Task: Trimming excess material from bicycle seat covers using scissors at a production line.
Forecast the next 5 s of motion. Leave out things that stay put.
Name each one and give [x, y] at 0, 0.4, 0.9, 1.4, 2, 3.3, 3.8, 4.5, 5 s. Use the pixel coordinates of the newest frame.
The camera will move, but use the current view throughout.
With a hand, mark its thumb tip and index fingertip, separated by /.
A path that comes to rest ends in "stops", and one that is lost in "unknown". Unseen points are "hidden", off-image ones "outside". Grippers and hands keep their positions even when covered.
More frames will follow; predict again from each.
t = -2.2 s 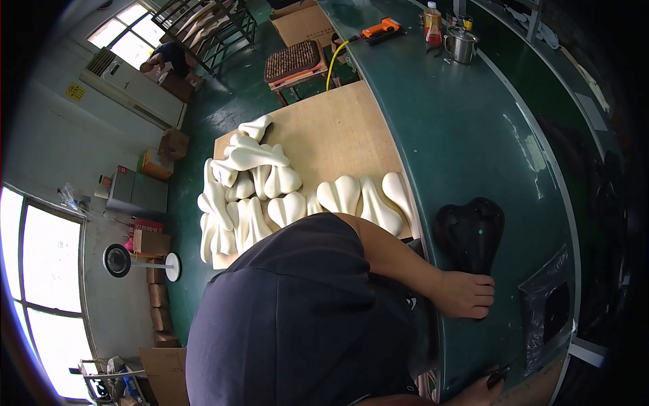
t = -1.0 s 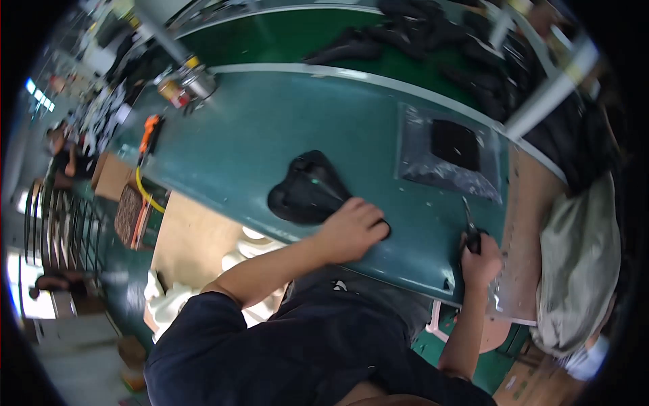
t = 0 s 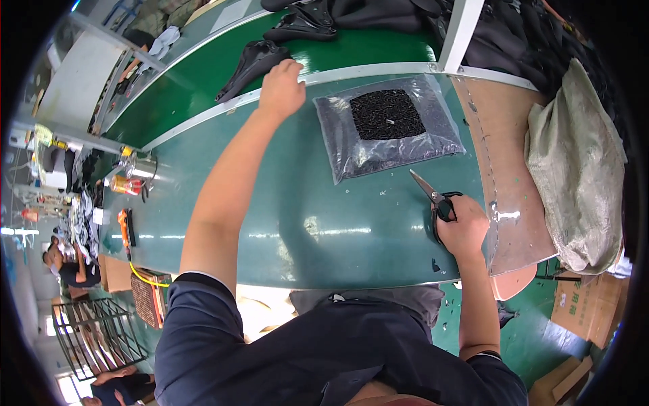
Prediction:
black-handled scissors: [438, 200] [434, 206] [435, 204] [415, 202] [418, 229] [426, 248] [411, 244] [394, 243] [434, 239]
black bicycle saddle: [251, 67] [293, 54] [293, 54] [293, 54] [293, 54] hidden hidden hidden hidden
black bicycle saddle: [302, 25] [300, 21] [302, 0] [293, 260] [303, 242] [313, 239] stops
left hand: [300, 84]/[300, 68] [326, 36]/[331, 23] [301, 26]/[304, 7] [351, 255]/[371, 237] [362, 236]/[359, 233] [370, 243]/[372, 236] [362, 242]/[364, 240] [357, 242]/[362, 240] [361, 236]/[364, 234]
right hand: [442, 208]/[449, 207] [441, 214]/[450, 213] [441, 212]/[448, 209] [419, 224]/[430, 209] [423, 241]/[435, 234] [441, 258]/[449, 242] [431, 258]/[438, 241] [423, 246]/[421, 241] [451, 252]/[455, 238]

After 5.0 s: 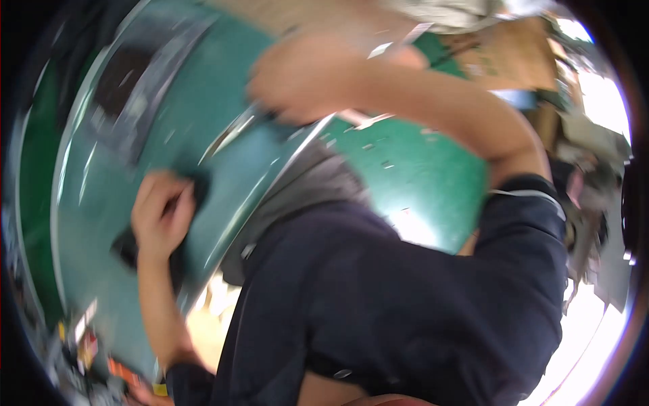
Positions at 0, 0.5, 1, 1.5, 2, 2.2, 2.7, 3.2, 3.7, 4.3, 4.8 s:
black-handled scissors: [248, 117] [255, 121] [201, 141] [204, 141] [194, 138] [198, 136] [195, 136] [181, 156] [216, 67] [282, 24] [278, 25]
black bicycle saddle: [137, 244] [134, 248] [133, 250] [154, 245] [153, 247] [152, 247] [149, 239] [148, 242] [147, 234] [138, 244] hidden
left hand: [184, 189]/[182, 186] [182, 183]/[174, 174] [166, 176]/[159, 178] [157, 172]/[154, 178] [158, 181]/[157, 186] [158, 180]/[157, 187] [132, 193]/[142, 198] [124, 203]/[135, 204] [107, 184]/[121, 186] [199, 202]/[172, 165] [48, 142]/[39, 120]
right hand: [279, 109]/[270, 94] [282, 112]/[274, 91] [232, 131]/[219, 106] [233, 122]/[227, 104] [221, 123]/[206, 104] [222, 119]/[209, 103] [216, 123]/[206, 103] [196, 130]/[191, 118] [227, 71]/[232, 49] [289, 27]/[293, 20] [287, 30]/[294, 25]

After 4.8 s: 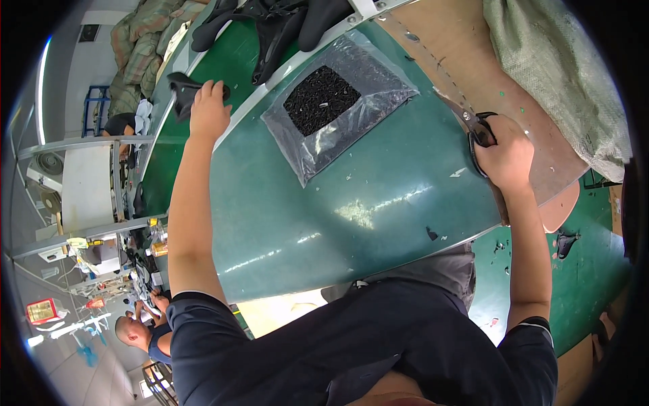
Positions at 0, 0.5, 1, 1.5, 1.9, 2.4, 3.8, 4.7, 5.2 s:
black-handled scissors: [473, 122] [471, 120] [482, 112] [457, 200] [442, 215] [413, 228] [435, 216] [400, 222] [397, 241]
black bicycle saddle: [191, 94] [214, 46] hidden hidden hidden hidden hidden hidden hidden
black bicycle saddle: [276, 36] [261, 39] [280, 239] [305, 249] [304, 253] [307, 254] [302, 249] stops
left hand: [229, 103]/[224, 80] [246, 77]/[235, 67] [351, 241]/[325, 239] [382, 243]/[382, 226] [372, 232]/[371, 230] [364, 227]/[362, 228] [367, 234]/[367, 225] [359, 232]/[363, 232] [360, 219]/[361, 215]
right hand: [479, 131]/[486, 128] [477, 131]/[485, 126] [480, 121]/[490, 115] [458, 217]/[472, 191] [452, 228]/[459, 206] [439, 241]/[445, 222] [459, 230]/[468, 216] [431, 217]/[431, 206] [416, 254]/[418, 236]

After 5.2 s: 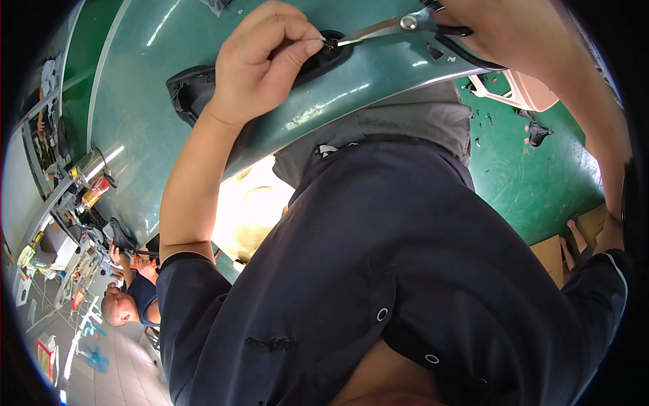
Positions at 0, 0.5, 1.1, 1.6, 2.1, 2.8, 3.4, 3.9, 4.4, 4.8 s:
black-handled scissors: [411, 22] [393, 23] [401, 25] [411, 13] [394, 10] outside outside hidden hidden hidden
black bicycle saddle: [218, 96] [240, 105] [237, 106] [240, 100] [244, 107] [250, 101] [232, 87] hidden hidden hidden
left hand: [314, 38]/[317, 29] [312, 34]/[308, 36] [313, 31]/[309, 34] [310, 35]/[306, 38] [319, 37]/[318, 36] outside [316, 96]/[317, 30] unknown
right hand: [454, 45]/[453, 14] [438, 42]/[441, 10] [438, 29]/[433, 1] [439, 9]/outside [420, 1]/outside outside outside unknown

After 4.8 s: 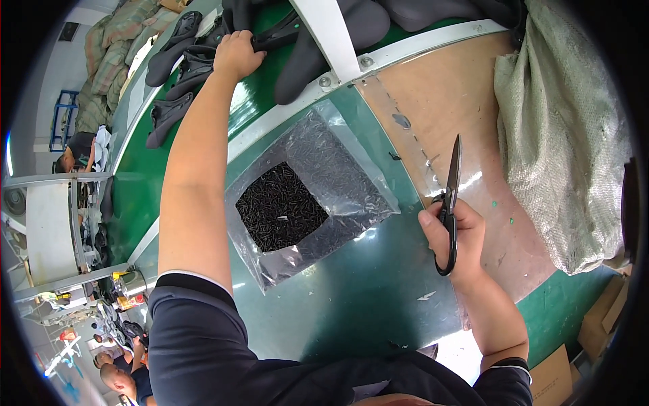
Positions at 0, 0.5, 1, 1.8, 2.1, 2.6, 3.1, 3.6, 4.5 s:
black-handled scissors: [450, 201] [444, 195] [443, 183] [433, 239] [387, 341] [326, 354] [304, 355] [309, 364] [366, 341]
black bicycle saddle: [266, 39] [191, 67] [191, 67] hidden hidden hidden hidden hidden hidden
black bicycle saddle: [307, 56] [311, 46] [257, 38] [165, 326] [209, 383] outside outside outside [244, 358]
left hand: [257, 52]/[245, 34] [322, 78]/[297, 47] [229, 71]/[233, 80] [234, 349]/[186, 307] [282, 379]/[224, 354] [288, 371]/[254, 399] [275, 371]/[250, 403] [281, 375]/[248, 399] [289, 367]/[293, 357]
right hand: [414, 215]/[423, 221] [413, 207]/[422, 217] [412, 196]/[419, 208] [408, 252]/[426, 250] [375, 349]/[394, 346] [326, 364]/[341, 363] [309, 364]/[321, 363] [306, 376]/[330, 379] [367, 349]/[377, 344]

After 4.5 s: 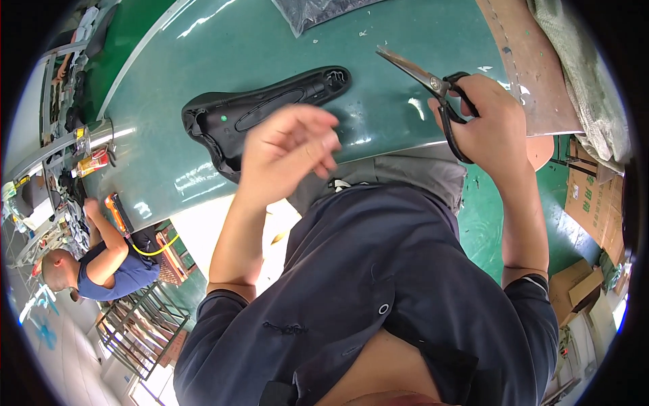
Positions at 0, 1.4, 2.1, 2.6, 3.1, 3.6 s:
black-handled scissors: [438, 86] [371, 69] [397, 59] [384, 70] [348, 68] [377, 50]
left hand: [323, 128]/[328, 114] [313, 76]/[310, 75] [299, 67]/[300, 53] [311, 86]/[309, 83] [301, 82]/[297, 83] [286, 66]/[288, 69]
right hand: [438, 102]/[453, 92] [400, 70]/[406, 59] [421, 60]/[431, 48] [412, 78]/[418, 58] [383, 65]/[382, 52] [405, 53]/[410, 43]

